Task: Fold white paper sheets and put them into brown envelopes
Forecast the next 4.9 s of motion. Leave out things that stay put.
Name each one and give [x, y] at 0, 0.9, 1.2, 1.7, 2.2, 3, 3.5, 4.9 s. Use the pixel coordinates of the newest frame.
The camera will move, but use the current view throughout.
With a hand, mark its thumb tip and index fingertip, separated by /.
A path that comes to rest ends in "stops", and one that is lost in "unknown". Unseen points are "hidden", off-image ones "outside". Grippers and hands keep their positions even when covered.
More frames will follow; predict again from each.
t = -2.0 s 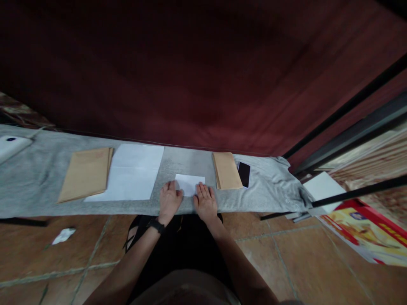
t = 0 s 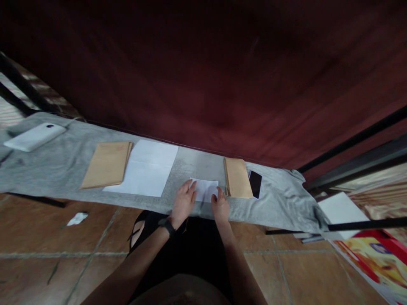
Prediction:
left hand: [196, 193]/[197, 183] [188, 201]/[189, 191] [189, 200]/[191, 188] [193, 212]/[194, 196] [192, 214]/[194, 196] [201, 203]/[200, 191] [197, 193]/[196, 182] [203, 215]/[208, 200]
right hand: [214, 196]/[217, 188] [198, 200]/[199, 189] [198, 200]/[198, 188] [202, 202]/[203, 190] [202, 213]/[203, 198] [202, 202]/[203, 190] [205, 197]/[205, 188] [209, 206]/[214, 194]

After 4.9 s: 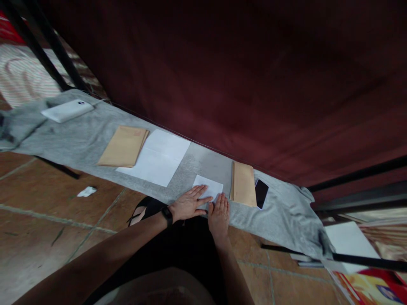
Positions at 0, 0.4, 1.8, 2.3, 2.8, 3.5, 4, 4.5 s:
brown envelope: [123, 147] [123, 147] [125, 144] hidden hidden [163, 169] stops
left hand: [204, 213]/[212, 199] [202, 212]/[208, 195] [125, 157]/[100, 149] unknown
right hand: [212, 205]/[218, 195] [204, 208]/[212, 196] [201, 202]/[204, 191] [201, 202]/[205, 191] [202, 202]/[205, 191] [202, 202]/[205, 191] [205, 204]/[207, 190] [211, 195]/[212, 186]

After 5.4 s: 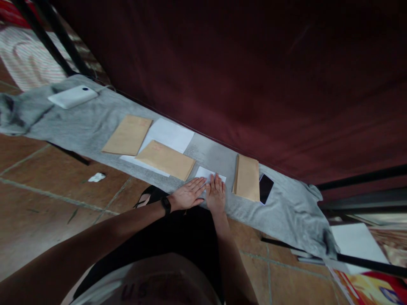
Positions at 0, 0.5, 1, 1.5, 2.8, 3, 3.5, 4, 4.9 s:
folded white paper sheet: [210, 180] [209, 182] [209, 181] [210, 181] [208, 194] [215, 191] [212, 183] stops
left hand: [202, 200]/[207, 186] [197, 202]/[204, 189] [195, 202]/[199, 189] [195, 192]/[205, 187] [207, 185]/[202, 189] [204, 188]/[201, 188] [199, 175]/[202, 172] [205, 187]/[209, 180] [208, 191]/[210, 181]
right hand: [208, 186]/[212, 175] [214, 195]/[221, 184] [207, 201]/[213, 189] [214, 197]/[219, 186] [219, 193]/[218, 190] [221, 193]/[222, 191] [222, 192]/[223, 194] [218, 192]/[219, 194] [210, 197]/[214, 187]

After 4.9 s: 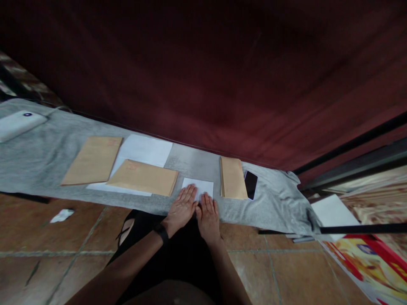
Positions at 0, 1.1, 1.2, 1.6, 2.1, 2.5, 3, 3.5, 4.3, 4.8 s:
left hand: [196, 201]/[197, 189] [195, 195]/[194, 181] [196, 195]/[192, 181] [197, 207]/[199, 193] [197, 213]/[194, 194] [194, 211]/[194, 194] [191, 209]/[189, 194] [193, 187]/[196, 181] [189, 205]/[198, 198] [188, 205]/[192, 194]
right hand: [199, 207]/[201, 195] [200, 193]/[205, 183] [200, 193]/[206, 183] [201, 195]/[206, 183] [204, 197]/[210, 187] [195, 210]/[197, 197] [203, 212]/[208, 198] [203, 212]/[208, 198] [215, 214]/[216, 202] [198, 211]/[200, 198]

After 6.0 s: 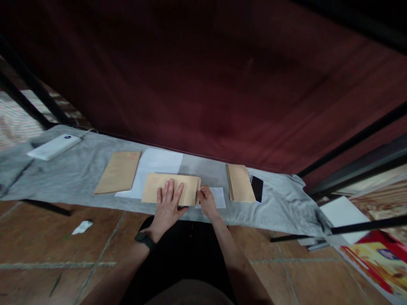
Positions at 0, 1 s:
brown envelope: [171, 189] [188, 201]
left hand: [185, 205]/[181, 185] [196, 216]/[201, 190]
right hand: [199, 193]/[198, 192] [210, 204]/[207, 203]

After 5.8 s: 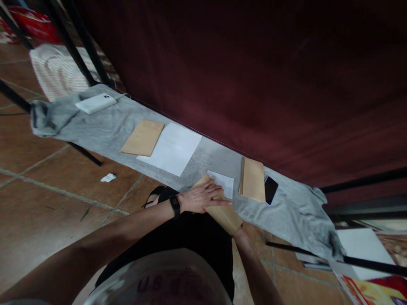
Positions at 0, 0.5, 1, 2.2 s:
brown envelope: [216, 206] [217, 204] [207, 191] [201, 178]
left hand: [206, 210]/[230, 202] [206, 207]/[227, 200] [194, 193]/[208, 178] [189, 186]/[202, 167]

